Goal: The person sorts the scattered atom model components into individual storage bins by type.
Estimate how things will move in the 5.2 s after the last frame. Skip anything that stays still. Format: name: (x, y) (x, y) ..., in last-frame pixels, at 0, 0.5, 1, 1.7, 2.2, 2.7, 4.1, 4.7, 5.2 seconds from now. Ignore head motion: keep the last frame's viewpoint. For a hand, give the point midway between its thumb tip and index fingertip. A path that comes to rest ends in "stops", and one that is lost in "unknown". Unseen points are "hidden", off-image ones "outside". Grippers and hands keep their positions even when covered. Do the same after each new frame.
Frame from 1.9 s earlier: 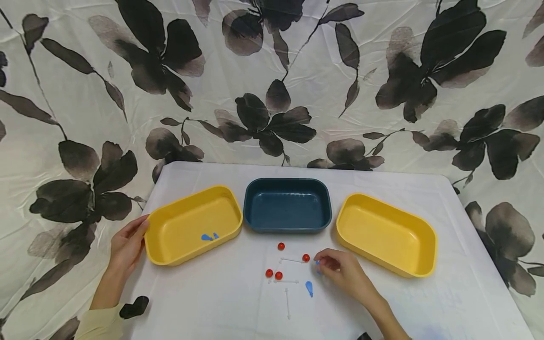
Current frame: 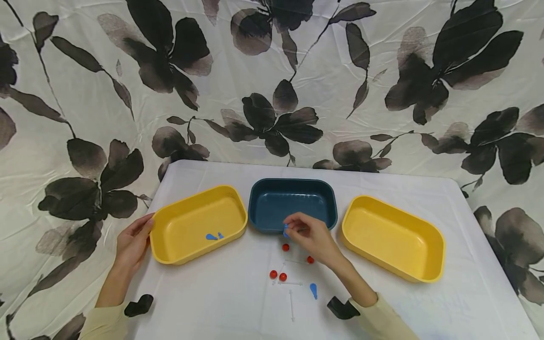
blue teardrop-shaped model piece: (286, 231) (272, 227) (259, 225) (240, 217) (228, 215) (218, 216) hidden (202, 239) (202, 238)
right hand: (277, 227) (265, 222) (250, 218) (232, 210) (219, 210) (210, 211) (193, 232) (194, 229) (200, 223)

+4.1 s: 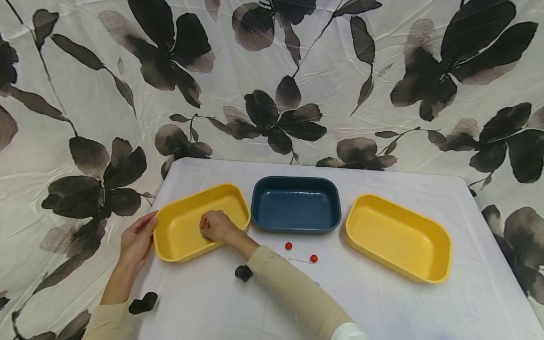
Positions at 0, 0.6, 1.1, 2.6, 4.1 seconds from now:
right hand: (195, 230) (196, 227) (203, 221) (231, 220) (275, 242)

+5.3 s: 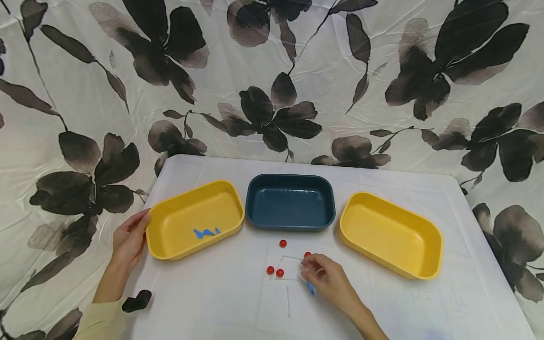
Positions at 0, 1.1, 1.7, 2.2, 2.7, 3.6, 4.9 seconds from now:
blue teardrop-shaped model piece: (311, 288) (307, 284) (303, 276) (299, 268) (291, 257) (270, 238) (239, 218)
right hand: (294, 268) (296, 282) (293, 271) (288, 261) (281, 252) (261, 231) (229, 210)

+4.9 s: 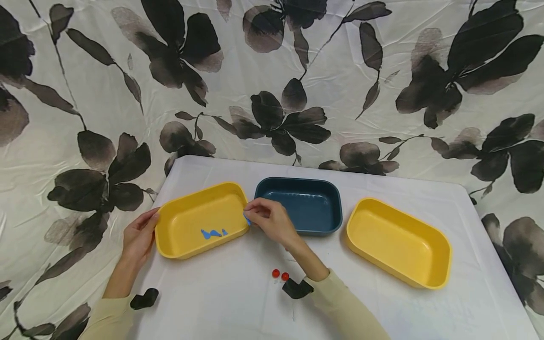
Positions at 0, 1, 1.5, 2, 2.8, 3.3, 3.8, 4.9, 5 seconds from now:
blue teardrop-shaped model piece: (248, 220) (231, 214) (225, 217) (222, 218) hidden hidden hidden (230, 224) (230, 224)
right hand: (238, 212) (221, 207) (215, 210) (216, 214) (219, 221) (217, 217) (218, 216) (240, 223) (242, 225)

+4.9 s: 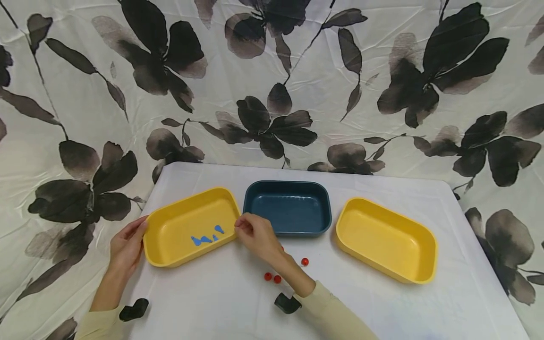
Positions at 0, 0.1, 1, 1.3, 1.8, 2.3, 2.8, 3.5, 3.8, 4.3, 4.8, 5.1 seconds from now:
left hand: (143, 217) (142, 216) (140, 219) (139, 218) (157, 220) (180, 219) (204, 221) (230, 227) (238, 229) (248, 233) stops
right hand: (229, 227) (232, 229) (251, 237) (259, 238) (268, 240) (286, 243) (298, 245) (303, 256) (302, 258) (297, 260) stops

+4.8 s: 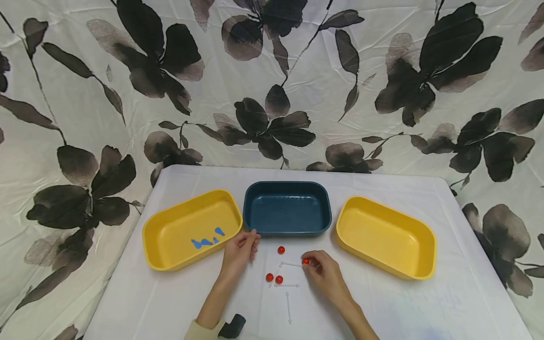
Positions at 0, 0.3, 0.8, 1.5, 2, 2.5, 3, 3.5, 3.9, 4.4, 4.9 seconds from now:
red atom ball: (306, 262) (306, 259) (302, 250) (297, 229) (292, 220) (285, 215) (275, 214) (265, 218) (260, 221) (257, 222) hidden
right hand: (295, 261) (295, 259) (291, 250) (286, 229) (281, 220) (272, 216) (263, 216) (255, 221) (250, 222) (247, 223) (252, 222)

